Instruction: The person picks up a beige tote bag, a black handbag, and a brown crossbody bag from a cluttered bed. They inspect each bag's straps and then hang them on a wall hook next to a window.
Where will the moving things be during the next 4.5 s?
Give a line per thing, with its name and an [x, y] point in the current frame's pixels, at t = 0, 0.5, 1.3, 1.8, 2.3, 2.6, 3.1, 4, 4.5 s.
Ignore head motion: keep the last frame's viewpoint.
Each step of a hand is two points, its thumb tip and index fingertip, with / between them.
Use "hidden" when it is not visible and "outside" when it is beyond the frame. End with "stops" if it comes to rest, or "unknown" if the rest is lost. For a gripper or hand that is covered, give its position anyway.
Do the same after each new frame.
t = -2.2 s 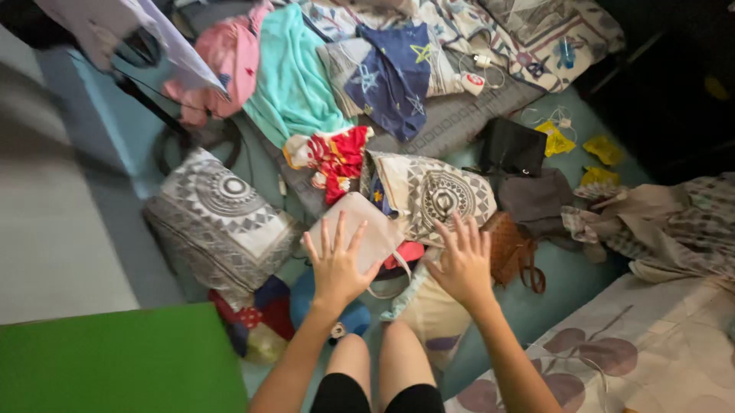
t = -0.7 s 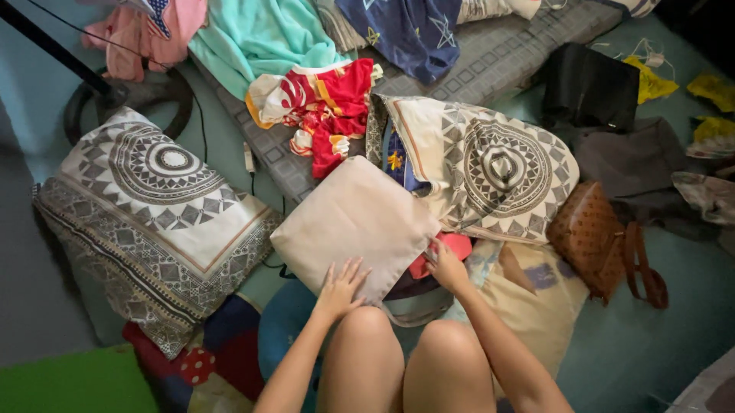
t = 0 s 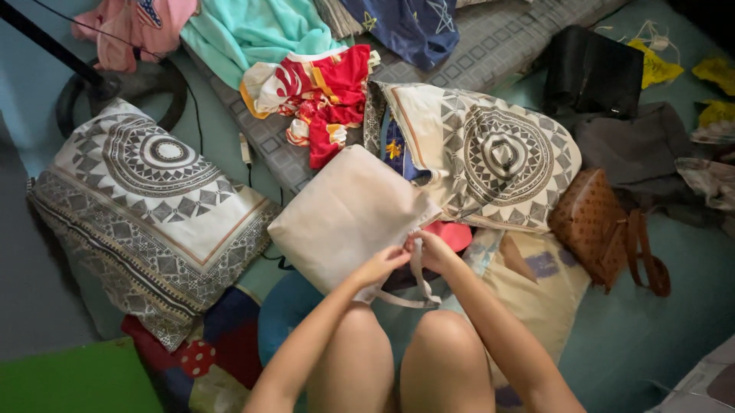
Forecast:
beige tote bag with cat print: [350, 218] [351, 220] [352, 219] [366, 262] [393, 329] [397, 324] [386, 320] [381, 288] [385, 286]
left hand: [409, 261]/[410, 251] [409, 252]/[408, 250] [365, 273]/[356, 263] [352, 282]/[340, 277] [371, 304]/[358, 285] [381, 308]/[365, 287] [386, 283]/[370, 256] [293, 231]/[301, 222] [310, 255]/[313, 272]
right hand: [412, 234]/[409, 237] [420, 235]/[427, 219] [430, 237]/[453, 239] [448, 285]/[466, 250] [467, 282]/[465, 273] [480, 269]/[470, 273] [482, 264]/[479, 258] [467, 277]/[454, 259] [482, 268]/[475, 229]

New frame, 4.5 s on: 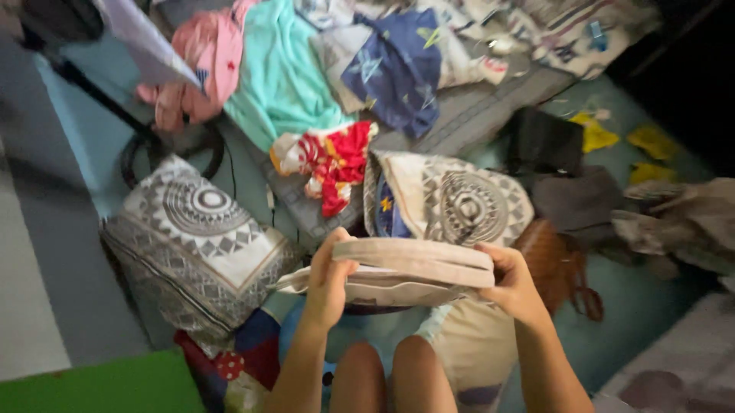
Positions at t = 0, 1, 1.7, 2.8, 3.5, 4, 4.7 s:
beige tote bag with cat print: [396, 282] outside outside outside outside outside outside
left hand: [346, 247]/[346, 262] outside outside outside outside outside outside
right hand: [474, 286]/[470, 256] outside outside outside outside outside unknown

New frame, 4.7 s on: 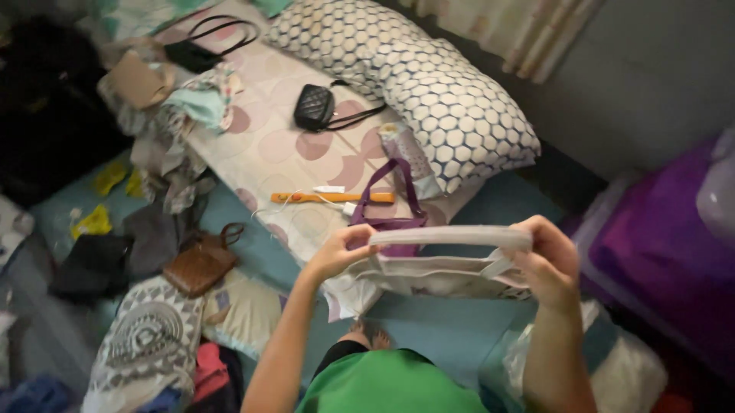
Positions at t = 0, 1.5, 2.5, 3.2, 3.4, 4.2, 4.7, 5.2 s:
beige tote bag with cat print: [442, 275] [577, 242] outside outside outside outside outside outside
left hand: [376, 252]/[371, 252] [653, 142]/[650, 155] outside outside outside outside outside outside
right hand: [522, 252]/[516, 240] outside outside outside outside outside outside outside

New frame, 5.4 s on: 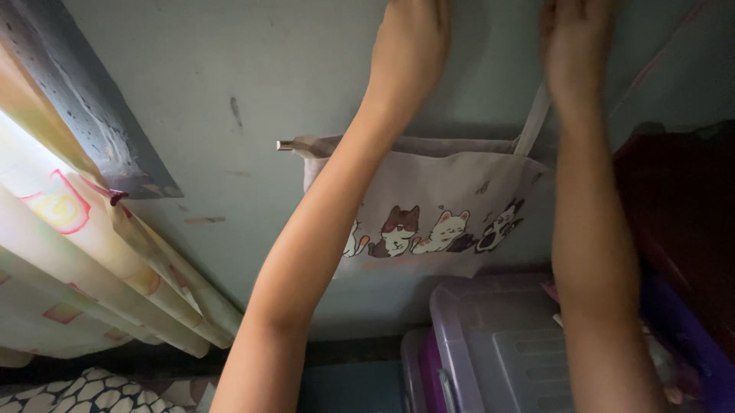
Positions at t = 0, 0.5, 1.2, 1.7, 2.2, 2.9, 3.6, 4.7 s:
left hand: outside/[433, 7] [440, 14]/[430, 8] [437, 195]/[449, 162] [410, 235]/[419, 211] [397, 268]/[407, 247] [285, 318]/[265, 292] outside unknown
right hand: outside/[552, 10] outside/[539, 40] [471, 191]/[511, 149] [423, 235]/[436, 208] [413, 259]/[428, 231] [324, 301]/[321, 271] outside unknown

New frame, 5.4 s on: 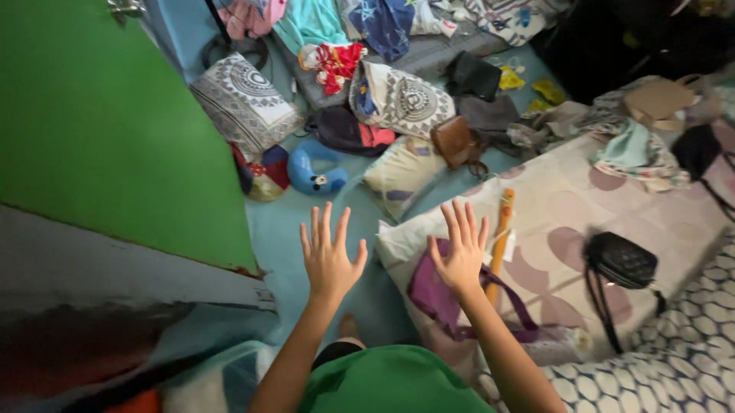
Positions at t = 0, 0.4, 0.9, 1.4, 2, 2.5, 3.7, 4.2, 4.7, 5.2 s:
left hand: [361, 240]/[344, 208] [353, 221]/[338, 186] [354, 219]/[341, 183] [355, 220]/[348, 183] [364, 199]/[366, 161] [369, 183]/[377, 145] [441, 148]/[445, 112] [449, 134]/[448, 100] [445, 118]/[440, 87] [448, 96]/[441, 67]
right hand: [431, 236]/[445, 205] [414, 215]/[427, 186] [415, 214]/[429, 185] [408, 221]/[425, 195] [412, 217]/[433, 194] [416, 207]/[438, 188] [468, 166]/[486, 142] [484, 150]/[499, 126] [514, 125]/[527, 102] [514, 95]/[524, 69]

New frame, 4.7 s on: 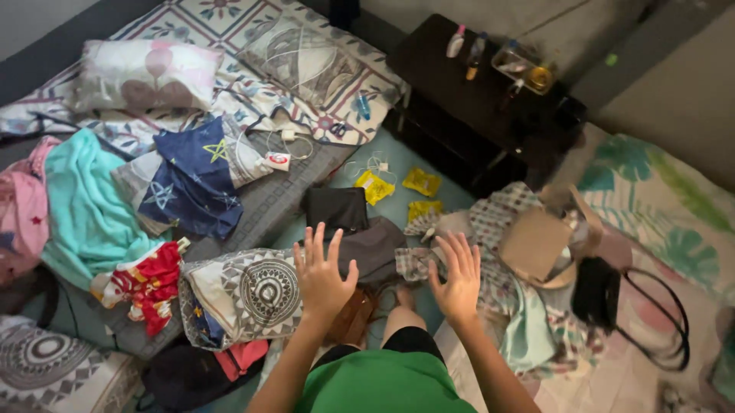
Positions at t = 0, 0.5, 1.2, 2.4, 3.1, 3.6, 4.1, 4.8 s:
black leather handbag: [335, 210] [335, 210] [335, 210] [335, 210] [335, 210] [335, 210] [389, 146] [388, 117]
left hand: [352, 262]/[339, 231] [356, 230]/[341, 201] [361, 214]/[346, 186] [373, 175]/[363, 150] [366, 164]/[356, 146] [362, 177]/[352, 157] [360, 178]/[347, 182] [345, 154]/[342, 159]
right hand: [433, 261]/[441, 238] [429, 221]/[434, 196] [422, 202]/[426, 180] [419, 166]/[421, 146] [415, 162]/[416, 147] [409, 183]/[412, 167] [411, 192]/[417, 191] [417, 156]/[418, 155]

